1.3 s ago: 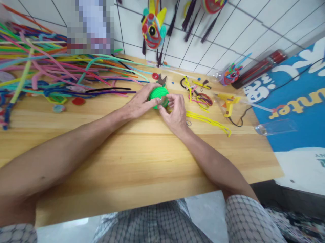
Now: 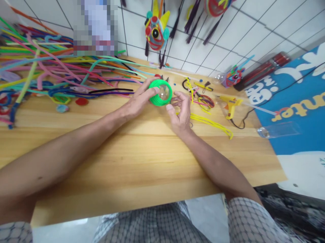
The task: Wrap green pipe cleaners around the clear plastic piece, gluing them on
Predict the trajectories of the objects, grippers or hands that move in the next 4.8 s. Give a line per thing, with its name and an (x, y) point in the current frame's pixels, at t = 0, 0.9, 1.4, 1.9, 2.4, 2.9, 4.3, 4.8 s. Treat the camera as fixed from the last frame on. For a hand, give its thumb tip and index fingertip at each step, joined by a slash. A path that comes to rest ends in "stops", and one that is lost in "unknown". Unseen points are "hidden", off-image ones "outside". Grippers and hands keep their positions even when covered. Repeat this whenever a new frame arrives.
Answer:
clear plastic piece wrapped in green pipe cleaners: (160, 92) (164, 102) (164, 101) (164, 102) (162, 102) (162, 102) (164, 103) (164, 104)
left hand: (160, 88)/(163, 83) (163, 101)/(166, 90) (163, 101)/(166, 90) (162, 103)/(166, 91) (160, 103)/(164, 93) (159, 103)/(162, 93) (163, 108)/(166, 92) (163, 110)/(166, 94)
right hand: (167, 106)/(173, 92) (163, 105)/(170, 95) (162, 107)/(170, 94) (162, 109)/(169, 96) (161, 110)/(168, 96) (162, 109)/(167, 94) (164, 109)/(169, 97) (163, 111)/(170, 98)

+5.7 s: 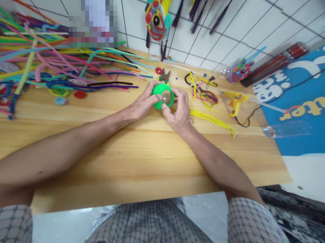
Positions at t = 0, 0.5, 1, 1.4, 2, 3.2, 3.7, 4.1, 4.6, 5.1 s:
clear plastic piece wrapped in green pipe cleaners: (163, 96) (164, 97) (163, 98) (163, 99) (162, 100) (163, 102) stops
small silver scissors: (191, 122) (191, 122) (191, 122) (191, 122) (186, 119) (168, 109) (168, 110) (169, 109) (169, 111) (170, 112)
left hand: (161, 97)/(165, 87) (163, 99)/(165, 85) (164, 100)/(167, 87) (162, 101)/(166, 88) (162, 103)/(166, 90) (164, 106)/(167, 91) (165, 105)/(166, 91) (166, 106)/(168, 93) stops
right hand: (162, 106)/(168, 89) (162, 104)/(168, 89) (174, 93)/(177, 84) (187, 113)/(189, 113) (187, 120)/(184, 118) (169, 111)/(167, 115) (168, 111)/(167, 115) (169, 112)/(168, 116) stops

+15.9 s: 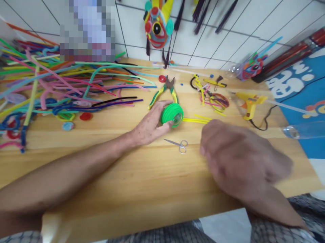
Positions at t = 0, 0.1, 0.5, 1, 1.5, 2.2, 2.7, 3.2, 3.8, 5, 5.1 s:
left hand: (174, 124)/(174, 103) (173, 124)/(174, 104) (173, 124)/(173, 105) (171, 123)/(170, 104) (171, 121)/(167, 102) (172, 122)/(170, 104) (175, 124)/(175, 105) (174, 123)/(178, 105) (174, 122)/(177, 105) (174, 122)/(176, 103) (174, 122)/(176, 103)
right hand: (231, 148)/(204, 160) (219, 117)/(200, 139) (199, 101)/(191, 121) (195, 100)/(190, 119) (181, 114)/(186, 98) (169, 125)/(172, 106) (171, 126)/(176, 107) (172, 126)/(178, 108) (172, 126)/(179, 107) (173, 125)/(180, 108) (174, 124)/(179, 108)

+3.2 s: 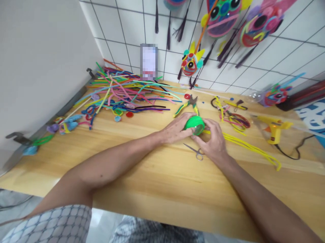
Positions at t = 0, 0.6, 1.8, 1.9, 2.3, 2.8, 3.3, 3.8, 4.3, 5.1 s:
right hand: (192, 134)/(200, 119) (191, 135)/(201, 119) (193, 133)/(201, 119) (194, 133)/(201, 119) (194, 133)/(200, 119) (194, 134)/(200, 119) (193, 133)/(200, 119) (192, 133)/(199, 118) (220, 122)/(216, 119) (226, 130)/(221, 130)

